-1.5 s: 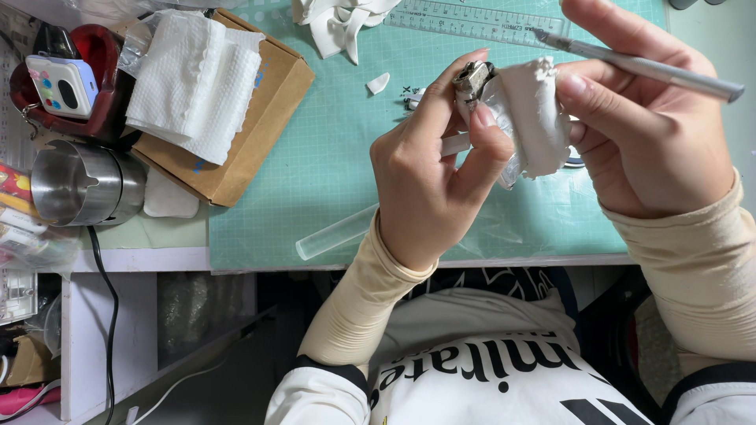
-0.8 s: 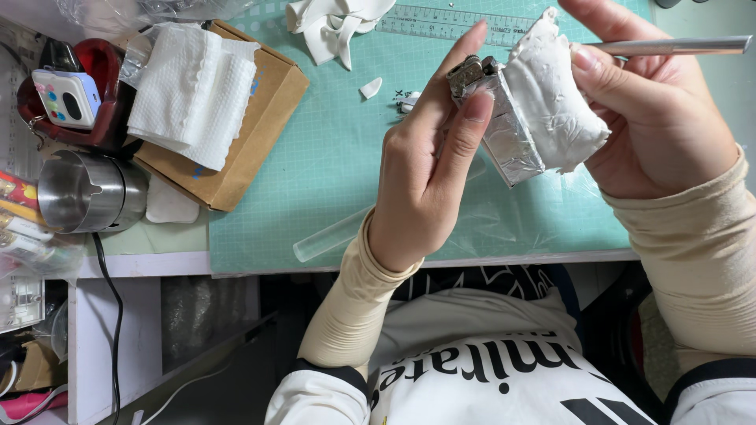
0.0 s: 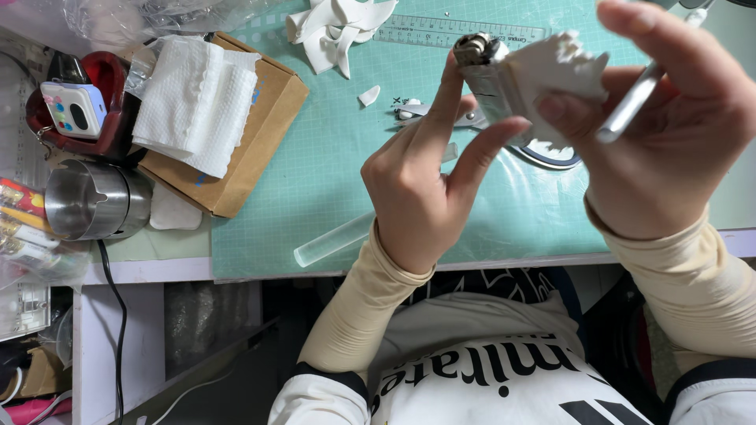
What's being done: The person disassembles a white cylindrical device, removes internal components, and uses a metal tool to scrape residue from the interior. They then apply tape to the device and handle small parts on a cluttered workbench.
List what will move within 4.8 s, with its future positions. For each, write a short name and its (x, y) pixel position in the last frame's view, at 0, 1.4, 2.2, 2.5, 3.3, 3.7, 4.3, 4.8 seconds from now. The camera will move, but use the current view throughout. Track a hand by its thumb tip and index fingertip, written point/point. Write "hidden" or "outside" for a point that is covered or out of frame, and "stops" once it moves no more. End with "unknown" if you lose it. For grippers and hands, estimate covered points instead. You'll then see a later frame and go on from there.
foil-wrapped lighter: (490, 85) (494, 106) (491, 99) (487, 97) (522, 152) (532, 134) (442, 104) (466, 120)
white clay sheet: (555, 77) (601, 74) (681, 54) (645, 66) (582, 127) stops
silver craft knife: (647, 80) (727, 85) (704, 51) (698, 43) (694, 109) (657, 108) (685, 126) (618, 114)
left hand: (515, 125)/(451, 54) (491, 121)/(496, 94) (489, 116)/(476, 67) (501, 115)/(484, 88) (547, 159)/(537, 134) (530, 147)/(519, 119) (424, 109)/(455, 93) (447, 125)/(471, 106)
right hand: (556, 102)/(608, 29) (639, 91)/(631, 66) (673, 85)/(689, 71) (656, 89)/(678, 80) (558, 117)/(614, 144) (591, 87)/(626, 94) (560, 140)/(634, 111) (519, 138)/(581, 145)

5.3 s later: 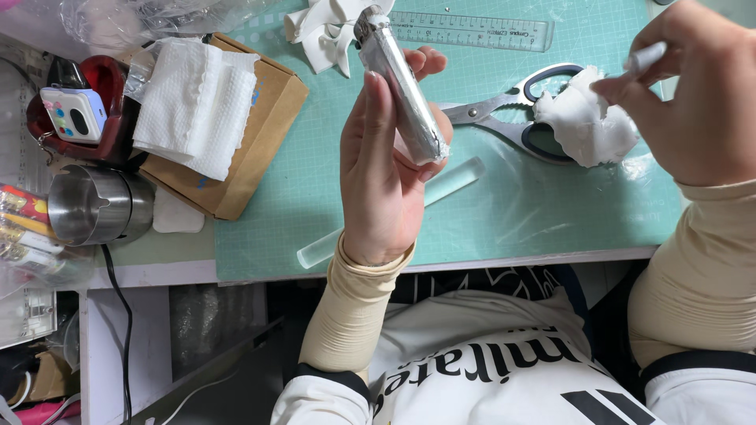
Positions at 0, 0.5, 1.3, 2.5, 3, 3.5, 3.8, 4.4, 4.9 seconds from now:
foil-wrapped lighter: (402, 92) (428, 102) (403, 77) (403, 130) (292, 3) outside (362, 40) outside outside
silver craft knife: (646, 57) (627, 115) (669, 73) (740, 168) stops
yellow tape roll: hidden hidden hidden hidden hidden hidden (445, 103) (509, 13) (496, 22)
left hand: (363, 83)/(422, 79) (427, 129)/(435, 89) (409, 91)/(410, 67) (398, 153)/(384, 135) (325, 14)/outside (302, 23)/outside (429, 109)/(420, 63) (492, 60)/outside (450, 51)/(445, 7)
right hand: (598, 87)/(643, 83) (503, 165)/(578, 157) (626, 60)/(632, 62) (666, 14)/outside unknown

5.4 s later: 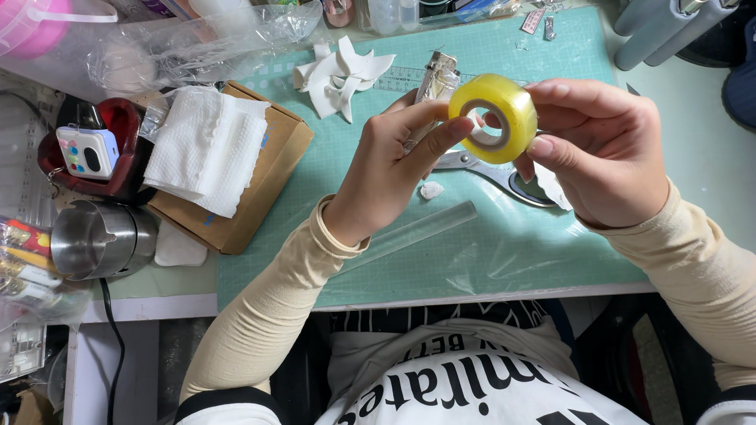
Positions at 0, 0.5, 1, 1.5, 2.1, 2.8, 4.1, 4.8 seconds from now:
foil-wrapped lighter: (435, 90) (434, 92) (429, 89) (431, 95) (436, 99) (435, 93) (427, 96) (419, 91)
yellow tape roll: (491, 119) (493, 120) (497, 121) (498, 128) (499, 129) (495, 147) (488, 141) (519, 117)
left hand: (467, 132)/(471, 125) (467, 135)/(469, 130) (467, 132)/(466, 110) (471, 140)/(471, 112) (470, 143)/(474, 116) (481, 148)/(462, 110) (474, 138)/(451, 112) (464, 129)/(455, 138)
right hand: (542, 147)/(536, 97) (538, 139)/(550, 108) (549, 128)/(518, 86) (552, 146)/(485, 102) (554, 143)/(485, 108) (540, 154)/(491, 97) (537, 158)/(485, 100) (501, 158)/(555, 50)

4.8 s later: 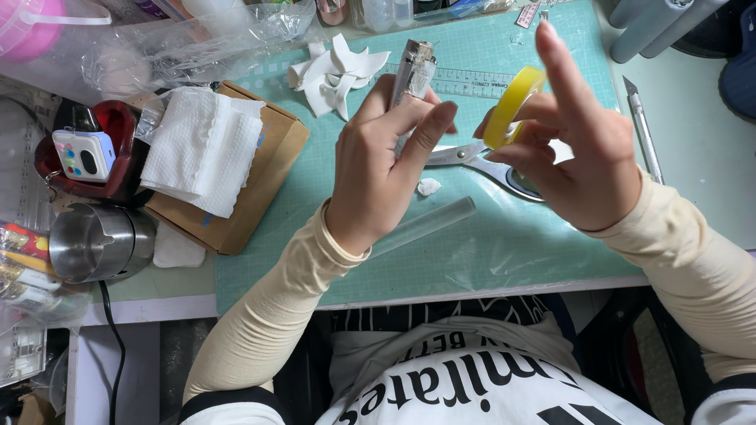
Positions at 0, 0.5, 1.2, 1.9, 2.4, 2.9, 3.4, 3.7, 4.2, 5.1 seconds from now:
foil-wrapped lighter: (412, 83) (433, 102) (412, 73) (424, 75) (408, 64) (364, 47) (430, 93) (433, 95) (425, 78) (434, 134)
yellow tape roll: (514, 107) (510, 113) (508, 94) (480, 130) (480, 130) (488, 103) (515, 112) (522, 104) (507, 114) (589, 146)
left hand: (459, 121)/(450, 131) (460, 143)/(470, 152) (459, 124)/(450, 113) (468, 129)/(455, 119) (457, 116)/(444, 110) (409, 90)/(415, 107) (469, 139)/(469, 151) (472, 144)/(478, 139) (467, 145)/(468, 137) (447, 195)/(464, 176)
right hand: (497, 150)/(550, 38) (489, 143)/(478, 100) (486, 137)/(543, 33) (474, 165)/(510, 61) (478, 164)/(526, 58) (489, 142)/(524, 67) (494, 132)/(486, 110) (507, 123)/(492, 85) (554, 138)/(566, 69) (562, 210)/(547, 147)

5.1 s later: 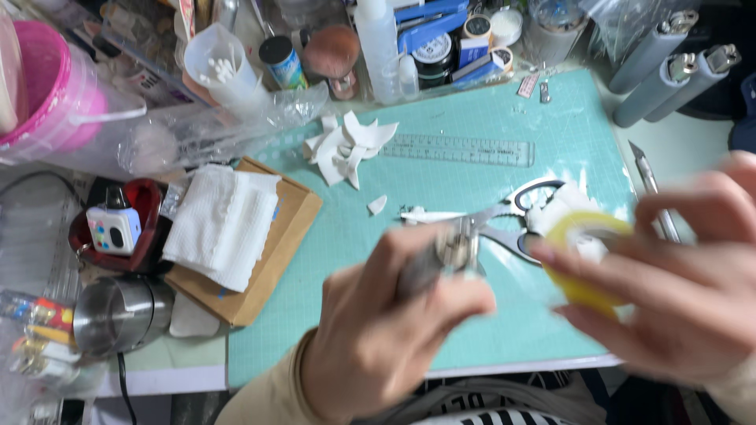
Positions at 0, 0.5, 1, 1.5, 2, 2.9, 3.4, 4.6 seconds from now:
foil-wrapped lighter: (439, 257) (437, 231) (435, 208) (433, 187) (428, 199) (420, 208) (453, 226) (488, 262)
yellow tape roll: (591, 260) (563, 210) (541, 170) (522, 136) (493, 186) stops
left hand: (455, 314)/(469, 306) (441, 306)/(436, 299) (447, 298)/(441, 289) (472, 236)/(462, 229) (473, 240)/(467, 229) (480, 251)/(470, 241) (491, 267)/(488, 222) (501, 285)/(489, 211)

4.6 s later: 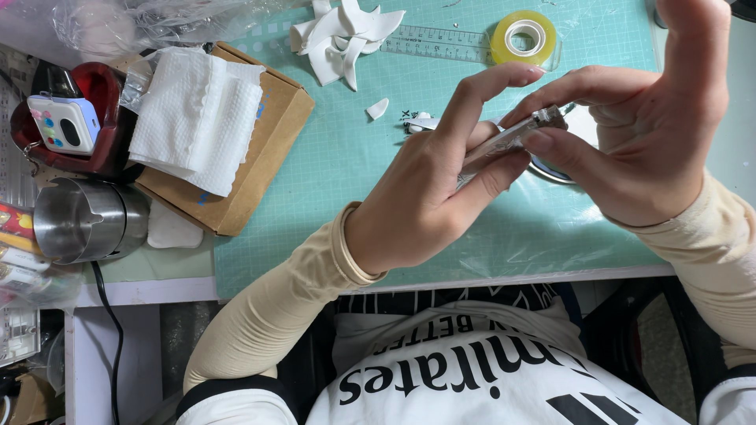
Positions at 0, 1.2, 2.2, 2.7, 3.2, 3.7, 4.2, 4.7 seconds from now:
foil-wrapped lighter: (508, 142) (502, 136) (514, 157) (495, 159) (503, 151) (513, 141) (519, 130) (507, 158)
left hand: (521, 166)/(522, 67) (499, 138)/(499, 54) (501, 158)/(499, 64) (501, 177)/(508, 59) (498, 173)/(550, 110) (493, 155)/(502, 81) (498, 154)/(488, 55) (492, 144)/(501, 62)
right hand: (547, 131)/outside (542, 172)/(559, 120) (521, 171)/(526, 129) (523, 158)/(519, 136) (520, 151)/(511, 118) (525, 150)/(538, 108) (546, 143)/(535, 99) (527, 174)/(542, 142)

